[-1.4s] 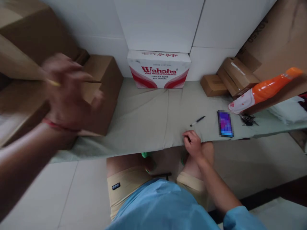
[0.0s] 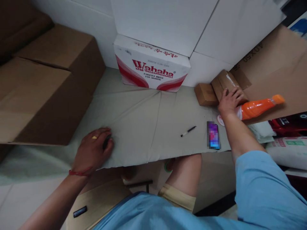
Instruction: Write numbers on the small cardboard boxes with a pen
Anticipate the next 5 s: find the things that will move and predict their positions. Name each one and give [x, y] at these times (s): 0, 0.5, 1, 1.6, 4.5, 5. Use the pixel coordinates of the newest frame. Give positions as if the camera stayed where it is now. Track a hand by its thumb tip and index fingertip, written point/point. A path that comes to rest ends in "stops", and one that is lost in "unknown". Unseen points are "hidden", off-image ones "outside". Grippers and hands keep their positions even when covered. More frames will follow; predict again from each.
long taped cardboard box with white label: [227, 88] [219, 92] [195, 122] [136, 198] outside [165, 160]
left hand: [111, 139]/[112, 135] [112, 140]/[115, 133] [95, 158]/[107, 141] outside/[123, 154] outside/[163, 225] [148, 179]/[147, 171]
right hand: [220, 98]/[226, 90] [209, 111]/[225, 98] unknown

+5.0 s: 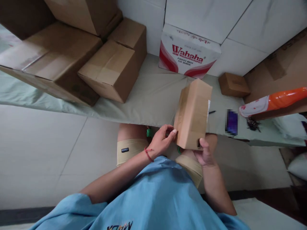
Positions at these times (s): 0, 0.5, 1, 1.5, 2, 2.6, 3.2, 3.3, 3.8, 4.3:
long taped cardboard box with white label: [193, 115] [176, 119] [168, 116] [166, 109] stops
black and clear pen: [212, 112] [212, 112] [212, 112] [206, 113] [208, 110] [213, 114] [207, 116] stops
left hand: [177, 130]/[174, 129] [169, 128]/[165, 124] [170, 134]/[173, 135] [179, 125]/[187, 120] [180, 127]/[188, 119] stops
right hand: [199, 139]/[189, 127] [189, 139]/[185, 126] [192, 121]/[184, 120] [208, 112]/[206, 109] [210, 115]/[210, 114] [200, 111]/[203, 112] [197, 113]/[197, 114] stops

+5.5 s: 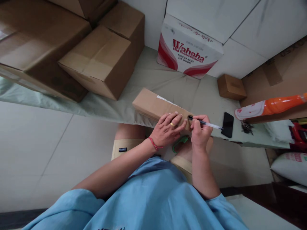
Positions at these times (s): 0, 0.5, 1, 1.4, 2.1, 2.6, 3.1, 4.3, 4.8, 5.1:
black and clear pen: hidden hidden hidden hidden [211, 123] [207, 114] stops
black smartphone: [228, 125] [228, 125] [228, 125] [228, 125] [228, 125] [229, 122] [228, 124] [195, 122] [208, 123] [224, 124]
left hand: [178, 130]/[186, 122] [179, 129]/[186, 121] [178, 130]/[187, 121] [177, 130]/[187, 122] [176, 128]/[186, 122] [181, 124]/[188, 119] [172, 119]/[170, 110] [165, 117]/[167, 106] [165, 118]/[168, 106] [162, 116]/[167, 106]
right hand: [195, 119]/[194, 119] [196, 121]/[195, 121] [197, 121]/[196, 121] [200, 121]/[199, 120] [206, 121]/[208, 114] [219, 125]/[235, 126] [221, 126]/[233, 131] [181, 129]/[199, 122] [197, 128]/[212, 124] [215, 127]/[228, 127]

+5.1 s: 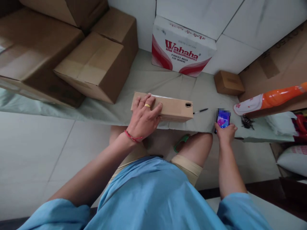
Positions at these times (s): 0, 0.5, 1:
black smartphone: [223, 120] [229, 119] [229, 122]
left hand: [158, 116]/[163, 106] [155, 114]/[156, 103] [140, 116]/[130, 87]
right hand: [214, 124]/[227, 123] [222, 122]/[233, 122] [204, 118]/[207, 114]

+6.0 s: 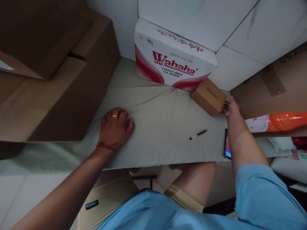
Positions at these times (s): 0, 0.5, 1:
small flat printed cardboard box: hidden [205, 102] [195, 106]
left hand: [132, 120]/[130, 115] [133, 120]/[131, 111] [150, 152]/[155, 141]

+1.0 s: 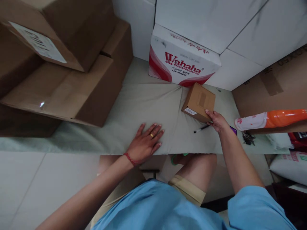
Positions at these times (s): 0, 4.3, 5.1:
small flat printed cardboard box: [199, 103] [100, 166] [137, 137]
left hand: [159, 141]/[163, 132] [61, 190]/[74, 162] [114, 155]/[117, 144]
right hand: [205, 110]/[205, 112] [167, 170]/[156, 163] [173, 169]/[172, 168]

